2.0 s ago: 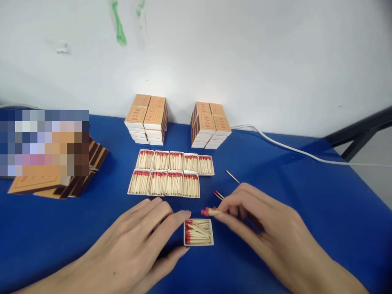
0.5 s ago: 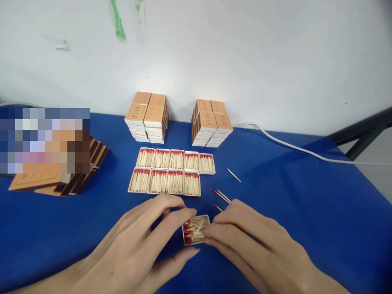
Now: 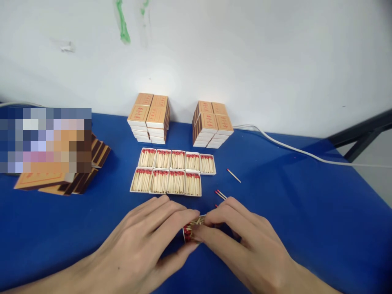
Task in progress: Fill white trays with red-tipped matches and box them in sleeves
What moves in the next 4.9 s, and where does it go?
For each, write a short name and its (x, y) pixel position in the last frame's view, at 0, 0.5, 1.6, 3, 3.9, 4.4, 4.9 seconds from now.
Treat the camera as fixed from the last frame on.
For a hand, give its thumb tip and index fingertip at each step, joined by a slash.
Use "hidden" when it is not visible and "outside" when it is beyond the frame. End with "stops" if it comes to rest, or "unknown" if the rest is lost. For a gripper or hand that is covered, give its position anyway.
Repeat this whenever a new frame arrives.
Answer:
few red-tipped matches: (222, 195) (222, 195) (222, 195) (218, 203) (217, 200) (191, 237) hidden
left hand: (188, 232)/(200, 220) (186, 229)/(197, 222) (191, 236)/(196, 218) (190, 237)/(195, 216) (183, 226)/(193, 212) (188, 230)/(196, 216) (186, 232)/(189, 232)
right hand: (205, 227)/(192, 236) (215, 226)/(199, 212) (206, 224)/(197, 230) (224, 203)/(228, 207) (222, 200)/(226, 208) (199, 231)/(199, 241) (201, 237)/(201, 240)

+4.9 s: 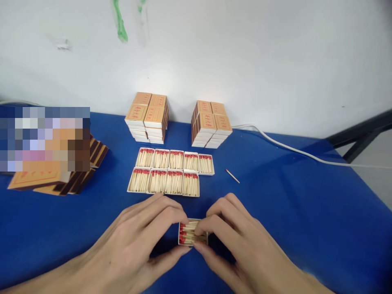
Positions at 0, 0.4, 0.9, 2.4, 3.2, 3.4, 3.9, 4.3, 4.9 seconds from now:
white tray of matches: (192, 232) (194, 234) (191, 230) (193, 231) (193, 232) (193, 232) (195, 227) (206, 215) (220, 204)
left hand: (183, 233)/(187, 233) (181, 232)/(186, 232) (180, 231)/(191, 223) (187, 236)/(190, 219) (183, 239)/(190, 220) (185, 238)/(192, 221) (184, 245)/(183, 207) (181, 237)/(178, 203) (180, 232)/(179, 203)
right hand: (198, 238)/(198, 241) (233, 182)/(235, 175) (236, 184)/(236, 186) (205, 235)/(207, 247) (204, 233)/(202, 241) (205, 227)/(203, 237) (203, 233)/(199, 219) (210, 217)/(211, 211) (216, 207)/(234, 211)

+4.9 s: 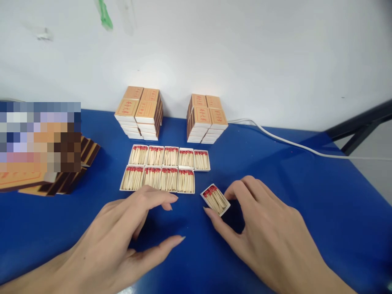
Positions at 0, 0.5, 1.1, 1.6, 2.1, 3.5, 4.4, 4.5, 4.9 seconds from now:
white tray of matches: (215, 200) (210, 201) (213, 198) (217, 205) (213, 208) (219, 195) (203, 185) stops
left hand: (173, 230)/(172, 202) (172, 232)/(169, 203) (170, 231)/(167, 206) (171, 226)/(171, 199) (165, 224)/(169, 206) (157, 215)/(162, 200) (130, 188)/(132, 179) (127, 186)/(126, 171) (141, 201)/(121, 150)
right hand: (210, 204)/(229, 207) (218, 221)/(208, 184) (214, 210)/(213, 191) (225, 218)/(212, 184) (214, 212)/(211, 202) (213, 210)/(218, 181) (204, 195)/(207, 172) (204, 195)/(207, 171) (205, 192)/(205, 169)

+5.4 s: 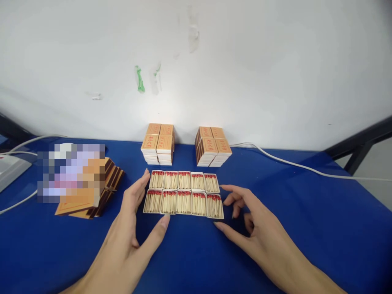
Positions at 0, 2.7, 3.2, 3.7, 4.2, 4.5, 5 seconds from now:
white tray of matches: (214, 206) hidden hidden (227, 218) (228, 213) (229, 214) (213, 260)
orange matchbox sleeve: (75, 203) (265, 198) (250, 230) (178, 244) (175, 258) (173, 260) (183, 258)
left hand: (164, 215)/(149, 176) (289, 203)/(290, 173) (270, 239)/(250, 228) (179, 250)/(187, 242) (169, 285)/(180, 238) (156, 271)/(176, 258) (177, 255)/(188, 254)
right hand: (219, 217)/(220, 191) (222, 227)/(214, 219) (235, 226)/(236, 235) (232, 216)/(236, 209) (231, 217)/(229, 214) (231, 221)/(224, 210) (217, 269)/(208, 256)

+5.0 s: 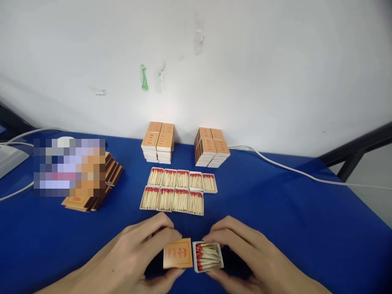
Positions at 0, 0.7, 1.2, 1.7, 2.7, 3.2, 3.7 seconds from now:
orange matchbox sleeve: (178, 254) (181, 257) (185, 257) (184, 254) (192, 263) (198, 292) (201, 285)
left hand: (173, 250)/(184, 249) (177, 253)/(188, 252) (178, 253)/(193, 249) (181, 254)/(190, 243) (193, 273)/(204, 248) outside/(206, 241) outside/(201, 221)
right hand: (211, 265)/(203, 251) (212, 261)/(197, 250) (213, 263)/(198, 241) (215, 264)/(202, 244) unknown

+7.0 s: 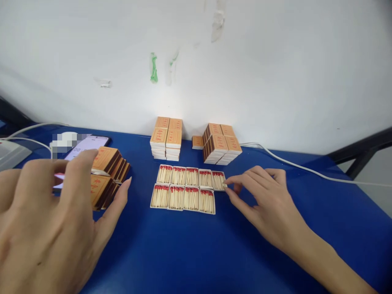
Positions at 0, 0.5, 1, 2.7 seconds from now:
orange matchbox sleeve: (97, 189) (143, 219) (193, 252) hidden
white tray of matches: (219, 180) (223, 183) (231, 192) (215, 238)
right hand: (230, 185)/(227, 187) (231, 189)/(229, 195) (234, 190)/(243, 186) (219, 252)/(212, 224)

